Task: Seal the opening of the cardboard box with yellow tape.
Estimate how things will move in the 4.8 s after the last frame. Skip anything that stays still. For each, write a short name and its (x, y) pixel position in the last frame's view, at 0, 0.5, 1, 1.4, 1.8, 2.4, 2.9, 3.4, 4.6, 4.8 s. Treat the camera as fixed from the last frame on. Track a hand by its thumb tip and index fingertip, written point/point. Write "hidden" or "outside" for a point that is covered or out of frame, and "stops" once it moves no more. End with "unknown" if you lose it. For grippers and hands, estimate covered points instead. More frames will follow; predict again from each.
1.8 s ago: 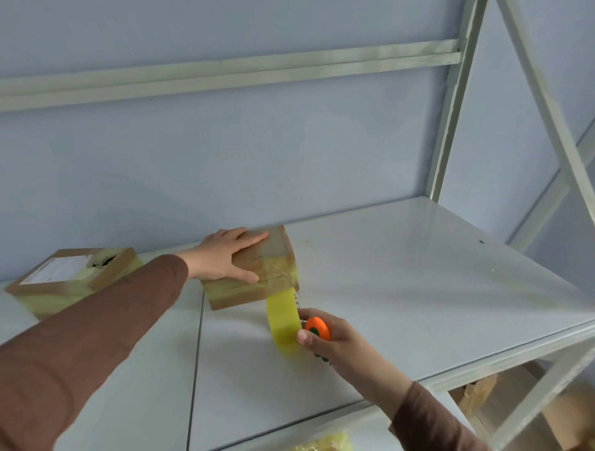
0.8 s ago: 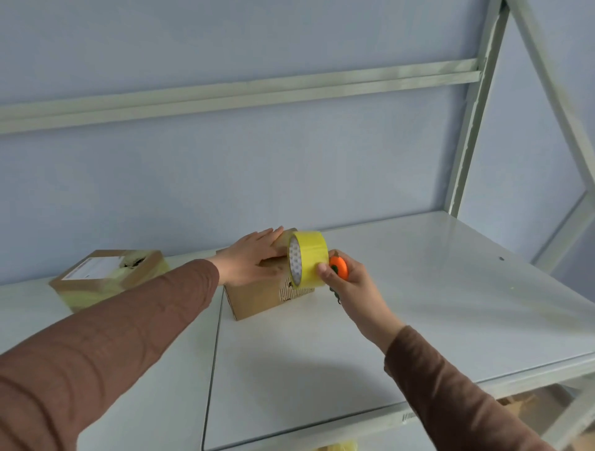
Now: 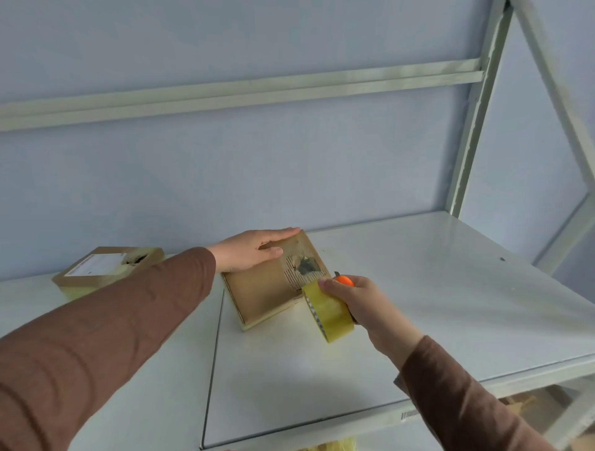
yellow tape roll: (328, 311) (323, 277) (315, 312) (317, 319) (298, 313) (297, 337) (296, 332) (295, 328) (267, 355) (247, 353)
small orange cutter: (343, 282) (348, 246) (336, 283) (334, 295) (323, 331) (322, 335) (322, 276) (303, 280) (301, 271) (302, 284)
left hand: (281, 250)/(299, 230) (292, 275)/(295, 221) (287, 270)/(296, 235) (286, 276)/(298, 254) (279, 283)/(302, 256) (270, 286)/(269, 282) (292, 299)/(303, 307) (293, 297)/(302, 306) (275, 312)/(284, 324) (251, 309)/(264, 315)
right hand: (316, 278)/(315, 289) (319, 241)/(314, 251) (307, 279)/(302, 286) (307, 280)/(311, 303) (296, 338)/(299, 335) (297, 333)/(310, 344) (317, 281)/(322, 277) (310, 277)/(308, 276) (288, 293)/(300, 264) (291, 288)/(298, 281)

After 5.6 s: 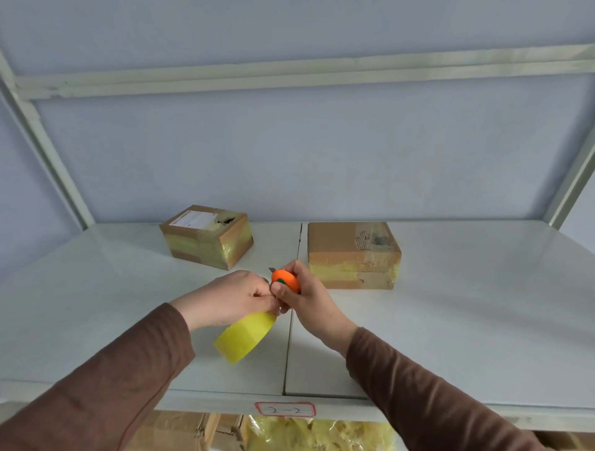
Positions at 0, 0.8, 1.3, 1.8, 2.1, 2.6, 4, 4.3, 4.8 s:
brown cardboard box without label: (353, 254) (353, 254) (353, 254) (353, 254) (356, 251) (383, 276) (392, 293) (397, 288) (395, 279)
yellow tape roll: (245, 336) (253, 293) (245, 297) stops
small orange cutter: (284, 281) (275, 304) (292, 305) stops
left hand: (282, 301)/(274, 313) (286, 302)/(280, 242) (357, 234)/(354, 212) (353, 237)/(350, 220) (331, 217)/(313, 219) (346, 254)/(340, 237) (392, 276)/(373, 244) (353, 246)/(356, 253) (372, 253)/(353, 240)
right hand: (274, 285)/(280, 283) (300, 283)/(296, 275) (380, 240)/(383, 218) (367, 249)/(362, 228) (386, 218)/(388, 213) (419, 255)/(407, 238) (406, 288)/(396, 253) (441, 244)/(412, 253) (426, 256)/(423, 236)

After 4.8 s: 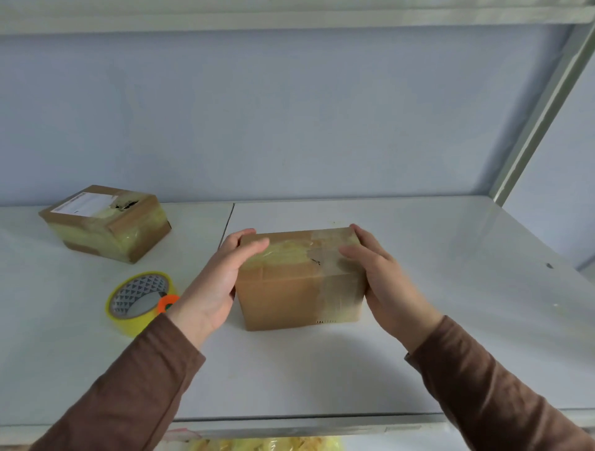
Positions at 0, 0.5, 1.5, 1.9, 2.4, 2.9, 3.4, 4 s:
brown cardboard box without label: (299, 278) (299, 265) stops
yellow tape roll: (141, 303) (141, 303) (150, 301) (165, 315) (190, 365) (285, 320) (322, 403) (322, 386)
small orange cutter: (167, 305) (167, 305) (167, 305) (180, 310) (199, 315) (313, 407) (359, 387) (343, 354)
left hand: (273, 247)/(263, 228) (256, 246)/(252, 237) (153, 324)/(155, 256) (178, 326)/(183, 303) (221, 334)/(225, 335) (286, 228)/(308, 239) (295, 168)/(304, 175) (288, 207)/(291, 212)
right hand: (338, 248)/(344, 222) (317, 218)/(338, 199) (183, 318)/(199, 275) (176, 315)/(188, 305) (190, 295)/(223, 293) (281, 355)/(304, 281) (306, 356)/(312, 338) (306, 335)/(314, 331)

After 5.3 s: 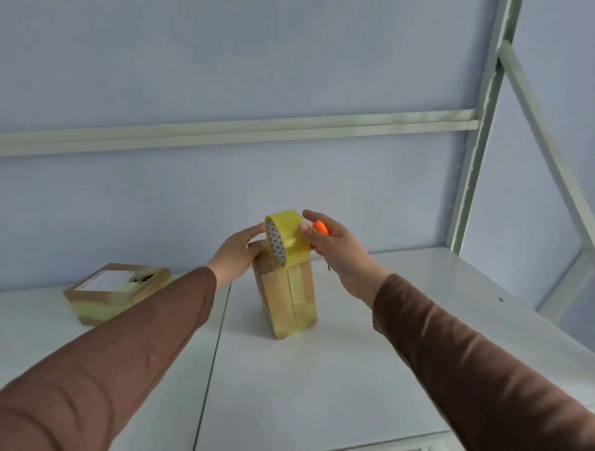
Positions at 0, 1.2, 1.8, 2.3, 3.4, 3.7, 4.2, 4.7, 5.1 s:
brown cardboard box without label: (286, 290) (291, 286) (281, 287) (279, 300) (276, 285) (279, 293) (282, 286) (308, 226) (293, 290)
yellow tape roll: (287, 238) (325, 325) (295, 291) (281, 265) (309, 277) (316, 318) (311, 340) (329, 307) (336, 287)
small orange cutter: (320, 230) (345, 296) (334, 297) (306, 267) (328, 251) (332, 294) (325, 314) (354, 307) (331, 271)
left hand: (262, 245)/(273, 232) (283, 250)/(291, 240) (270, 285)/(284, 246) (281, 301)/(285, 266) (276, 257)/(276, 249) (283, 302)/(263, 260) (271, 258)/(262, 256) (294, 206)/(274, 182) (271, 268)/(274, 286)
right hand: (299, 223)/(299, 213) (319, 286)/(314, 301) (308, 293)/(307, 301) (284, 266)/(289, 274) (305, 248)/(305, 255) (311, 294)/(308, 300) (304, 316)/(305, 324) (331, 295)/(335, 311) (328, 240)/(318, 257)

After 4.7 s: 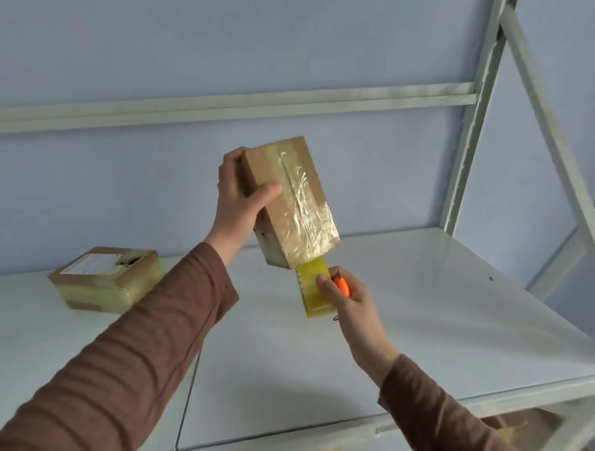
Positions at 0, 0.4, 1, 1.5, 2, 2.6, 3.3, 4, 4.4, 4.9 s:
brown cardboard box without label: (290, 203) (280, 270) (271, 273) (268, 270) (267, 268) (269, 271) stops
yellow tape roll: (316, 287) (322, 266) (266, 212) (259, 206) (255, 206) (254, 207) (254, 207) (255, 201) (255, 196) (281, 231)
small orange cutter: (341, 287) (318, 252) (288, 205) (283, 194) (277, 193) (274, 194) (275, 195) (273, 186) (275, 179) (299, 200)
left hand: (279, 184)/(258, 158) (260, 249)/(263, 267) (277, 260)/(252, 214) (279, 287)/(243, 221) (275, 302)/(261, 257) (261, 245)/(260, 251) (265, 247)/(264, 248) (275, 240)/(239, 212) (270, 229)/(261, 223) (267, 266)/(260, 219)
right hand: (318, 275)/(322, 291) (314, 218)/(305, 237) (265, 171)/(263, 197) (260, 191)/(268, 201) (255, 191)/(263, 203) (253, 195)/(259, 202) (253, 196)/(259, 205) (252, 181)/(257, 189) (252, 172)/(260, 182) (277, 203)/(278, 214)

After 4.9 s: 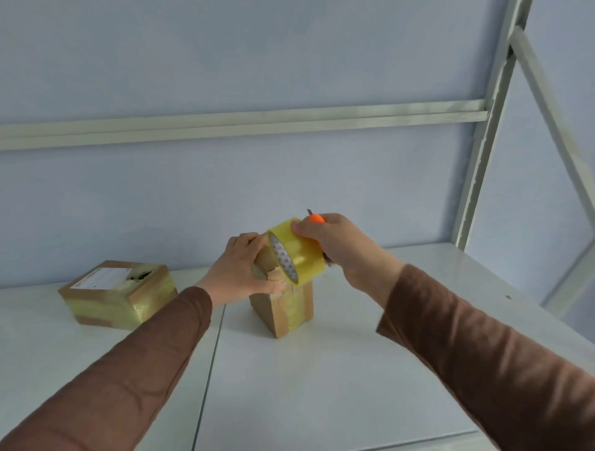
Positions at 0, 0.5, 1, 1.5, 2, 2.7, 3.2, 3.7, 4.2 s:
brown cardboard box without label: (284, 290) (285, 282) (290, 275) stops
yellow tape roll: (297, 252) (319, 338) (290, 333) (291, 337) (300, 339) (299, 331) (277, 333) (234, 360) (198, 385)
small orange cutter: (315, 221) (328, 310) (312, 342) (312, 338) (344, 301) (300, 283) (316, 287) (269, 301) (224, 334)
left hand: (280, 286)/(272, 237) (285, 279)/(293, 240) (287, 253)/(292, 238) (263, 265)/(247, 260) (294, 306)/(302, 305) (289, 299)/(298, 302) (285, 299)/(292, 306) (256, 318)/(256, 331) (220, 339)/(217, 359)
right hand: (293, 224)/(293, 235) (306, 307)/(322, 324) (289, 336)/(308, 355) (289, 327)/(302, 344) (325, 293)/(337, 295) (300, 287)/(308, 281) (324, 281)/(314, 279) (240, 334)/(271, 296) (213, 334)/(224, 337)

